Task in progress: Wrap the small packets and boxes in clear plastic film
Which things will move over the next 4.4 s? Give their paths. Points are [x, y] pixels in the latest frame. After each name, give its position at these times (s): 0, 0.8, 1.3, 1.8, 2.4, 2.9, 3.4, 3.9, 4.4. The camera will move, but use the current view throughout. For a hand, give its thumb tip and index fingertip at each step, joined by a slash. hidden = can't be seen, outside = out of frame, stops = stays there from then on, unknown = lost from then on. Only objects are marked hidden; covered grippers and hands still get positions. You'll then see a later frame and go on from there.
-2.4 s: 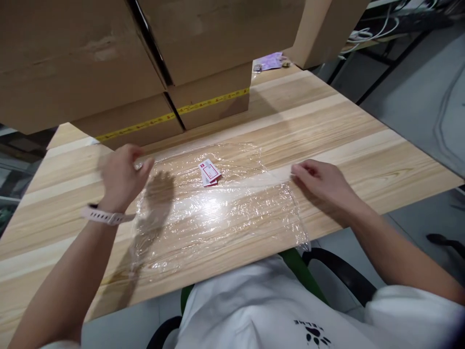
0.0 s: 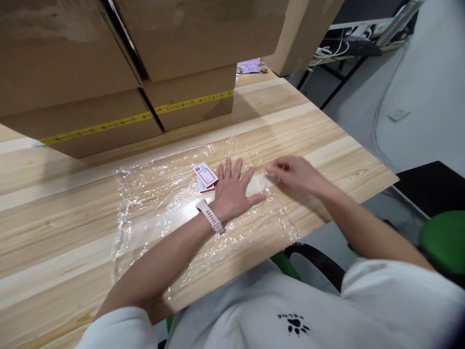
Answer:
left hand: [270, 197]/[256, 168] [264, 192]/[256, 167] [265, 192]/[255, 167] [264, 192]/[255, 167] [265, 192]/[255, 167] [293, 265]/[286, 248] [284, 248]/[276, 257] stops
right hand: [262, 168]/[272, 173] [281, 183]/[293, 180] [289, 217]/[296, 220] [327, 215]/[329, 216] [329, 226]/[327, 233] [309, 244]/[315, 243] [346, 240]/[356, 241] [308, 253]/[323, 256] [319, 251]/[332, 252]

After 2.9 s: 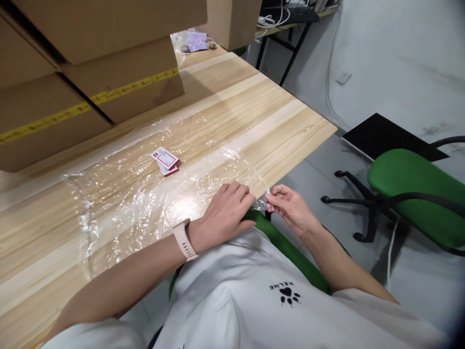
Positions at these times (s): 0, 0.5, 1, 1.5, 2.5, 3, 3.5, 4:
clear plastic film sheet: [166, 194] [164, 194] [164, 196] [165, 196] [168, 196] [170, 192] [185, 205] [185, 205]
left hand: [257, 218]/[250, 206] [248, 207]/[244, 216] [248, 207]/[245, 216] [247, 207]/[245, 216] [247, 205]/[247, 217] [261, 234]/[250, 227] [168, 201]/[151, 180] [157, 200]/[150, 185]
right hand: [264, 195]/[273, 196] [294, 185]/[305, 186] [269, 205]/[280, 204] [277, 201]/[288, 199] unknown

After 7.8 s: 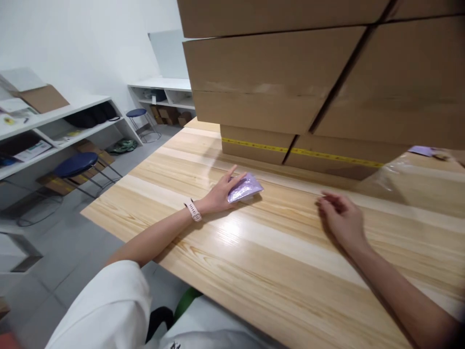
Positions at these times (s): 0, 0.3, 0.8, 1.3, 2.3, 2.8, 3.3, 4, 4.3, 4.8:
film-wrapped purple packet: [245, 188] [246, 187] [239, 177] [242, 176] stops
clear plastic film sheet: hidden [225, 194] [225, 208] [275, 222] [279, 213] [288, 221] [303, 231] [299, 229] [303, 226] [299, 244]
small packet of round purple items: hidden hidden hidden hidden [284, 212] [289, 220] [297, 227] [299, 228] [301, 237] [304, 254]
left hand: [242, 204]/[246, 174] [237, 205]/[227, 168] [217, 212]/[215, 192] [264, 206]/[270, 216] [249, 195]/[246, 193] [248, 201]/[240, 200] [232, 186]/[237, 179] [284, 224]/[291, 215] [279, 222]/[284, 224] [295, 251]/[308, 240]

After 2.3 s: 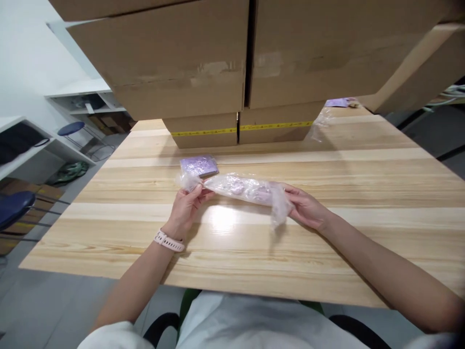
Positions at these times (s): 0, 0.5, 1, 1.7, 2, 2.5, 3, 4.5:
clear plastic film sheet: [240, 190] [247, 195] [260, 198] [261, 198] [262, 195] [262, 210] [261, 213] [281, 214]
small packet of round purple items: [243, 188] [248, 194] [255, 197] [261, 198] [263, 204] [267, 217] [266, 244] [270, 236]
left hand: [205, 183]/[203, 182] [206, 189]/[198, 191] [184, 180]/[184, 171] [248, 198]/[252, 188] [242, 198]/[247, 198] [258, 218]/[267, 204] [260, 239]/[269, 241] [257, 234]/[267, 221]
right hand: [276, 191]/[268, 185] [284, 201]/[288, 194] [318, 181]/[308, 172] [280, 203]/[273, 187] [281, 205]/[275, 204] [278, 197]/[272, 182] [284, 190]/[284, 194] [292, 224]/[297, 228]

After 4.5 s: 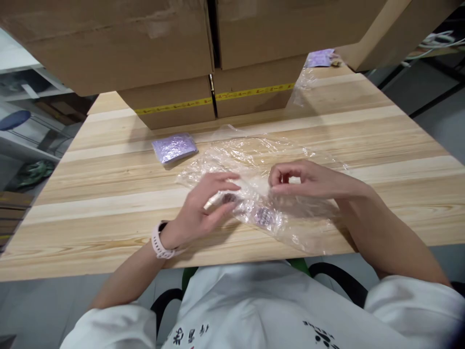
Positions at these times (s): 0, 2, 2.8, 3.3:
clear plastic film sheet: [262, 186] [248, 207] [285, 130] [313, 122]
small packet of round purple items: [251, 209] [279, 157] [287, 153] [293, 148]
left hand: [239, 209]/[246, 194] [241, 204]/[237, 194] [295, 186]/[303, 175] [307, 152]/[291, 139]
right hand: [273, 194]/[279, 197] [274, 168]/[278, 163] [281, 151]/[282, 147] [300, 136]/[300, 130]

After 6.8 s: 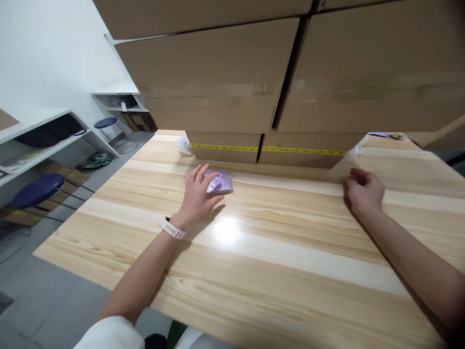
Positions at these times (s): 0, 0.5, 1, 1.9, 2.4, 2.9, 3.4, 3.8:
film-wrapped purple packet: [219, 182] [249, 205] [258, 221] [250, 214] [250, 212] [234, 207] [242, 219] [247, 244]
left hand: [224, 196]/[219, 176] [248, 212]/[247, 210] [247, 218]/[258, 215] [249, 244]/[255, 218] [226, 214]/[226, 194] [223, 204]/[225, 185] [221, 209]/[233, 210] [230, 222]/[234, 224]
right hand: [347, 182]/[350, 171] [284, 215]/[280, 202] [268, 235]/[265, 230] [274, 239]/[274, 220] [313, 208]/[318, 208] [272, 201]/[274, 191] [274, 231]/[276, 237] [273, 251]/[269, 249]

